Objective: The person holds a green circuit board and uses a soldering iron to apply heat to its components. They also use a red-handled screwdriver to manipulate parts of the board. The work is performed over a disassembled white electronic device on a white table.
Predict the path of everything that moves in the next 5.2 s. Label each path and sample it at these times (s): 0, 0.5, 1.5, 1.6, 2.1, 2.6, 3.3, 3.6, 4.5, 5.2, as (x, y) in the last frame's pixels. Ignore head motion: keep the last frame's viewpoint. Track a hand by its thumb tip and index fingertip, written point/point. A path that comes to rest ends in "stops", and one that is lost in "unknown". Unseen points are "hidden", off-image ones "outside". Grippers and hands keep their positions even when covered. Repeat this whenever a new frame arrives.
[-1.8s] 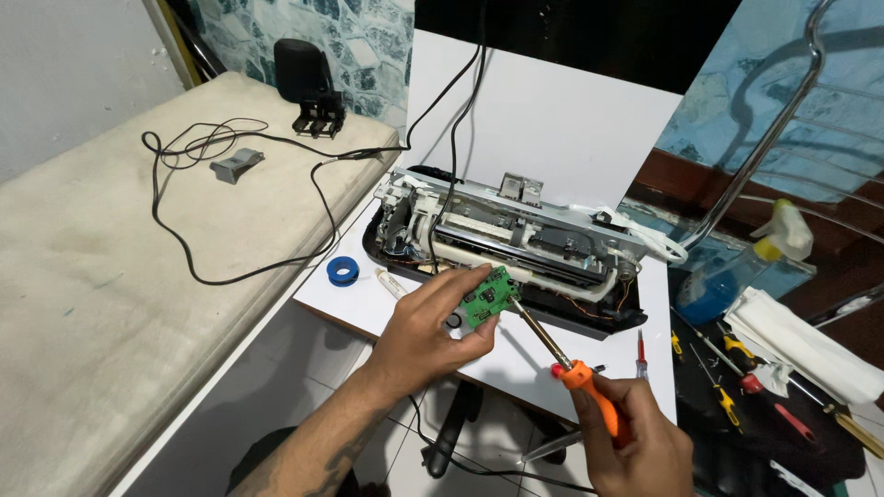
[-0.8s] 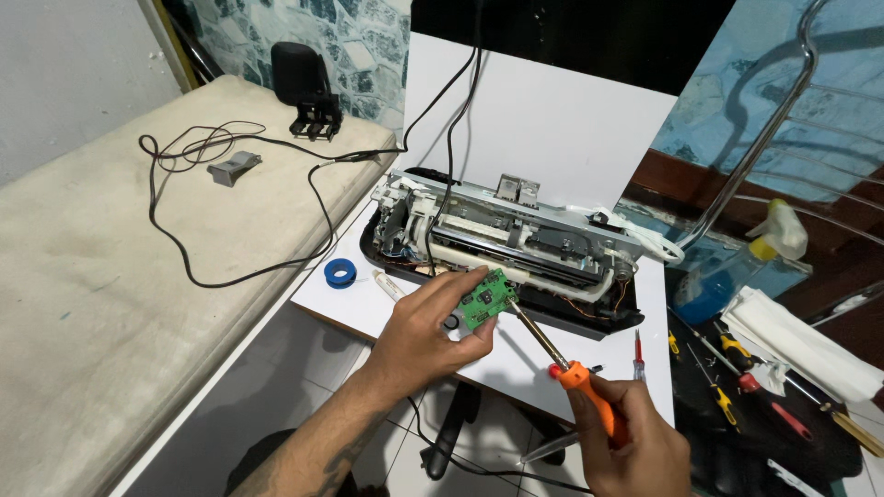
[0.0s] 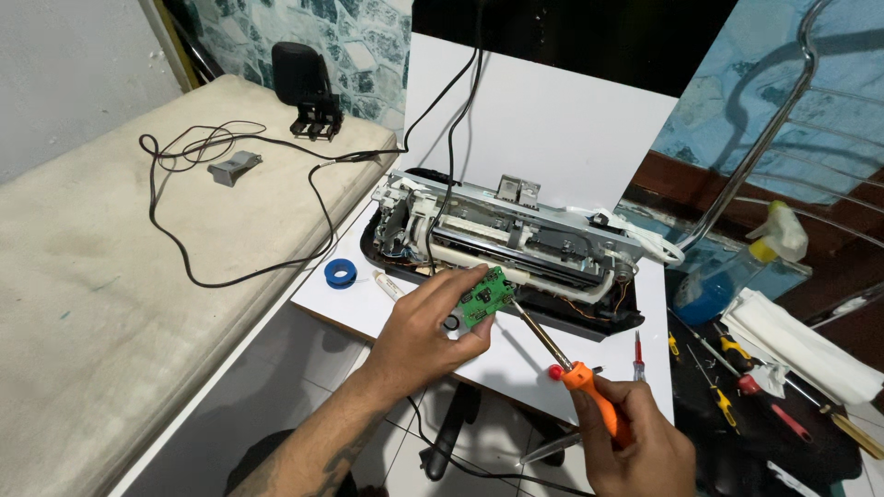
left hand: (490, 317)/(486, 269) (491, 317)/(487, 270) (493, 330)/(495, 282) (495, 327)/(492, 277) (493, 326)/(489, 272) (494, 326)/(489, 271) (494, 326)/(488, 272) (492, 323)/(487, 269) (486, 307)/(493, 283) (487, 304)/(493, 288)
right hand: (578, 395)/(589, 395) (580, 394)/(592, 398) (584, 403)/(599, 401) (589, 399)/(599, 401) (589, 398)/(600, 400) (582, 395)/(597, 396) (581, 392)/(595, 393) (589, 390)/(603, 397) stops

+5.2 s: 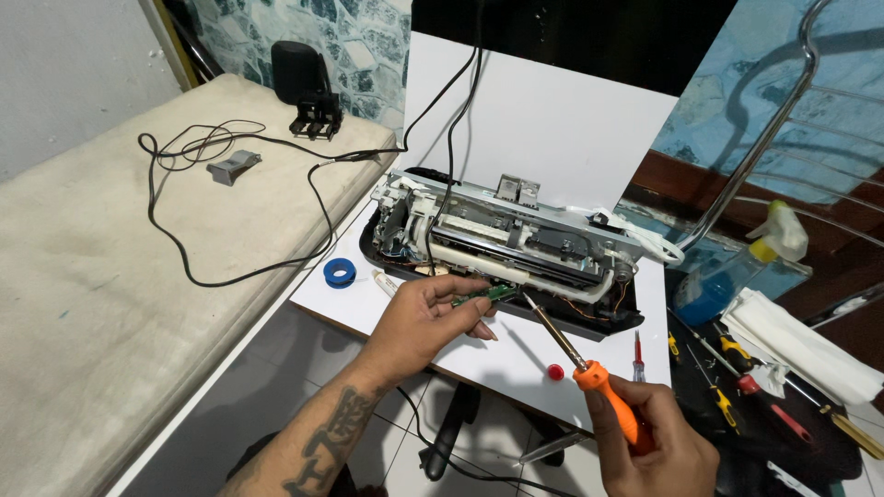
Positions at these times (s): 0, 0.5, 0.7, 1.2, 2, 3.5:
left hand: (486, 305)/(493, 288) (485, 304)/(495, 298) (484, 305)/(494, 300) (482, 301)/(495, 313) (495, 321)/(490, 271) (494, 326)/(485, 274)
right hand: (595, 390)/(607, 401) (595, 391)/(607, 403) (597, 392)/(609, 399) (598, 388)/(609, 398) (585, 394)/(601, 396) (574, 395)/(585, 390)

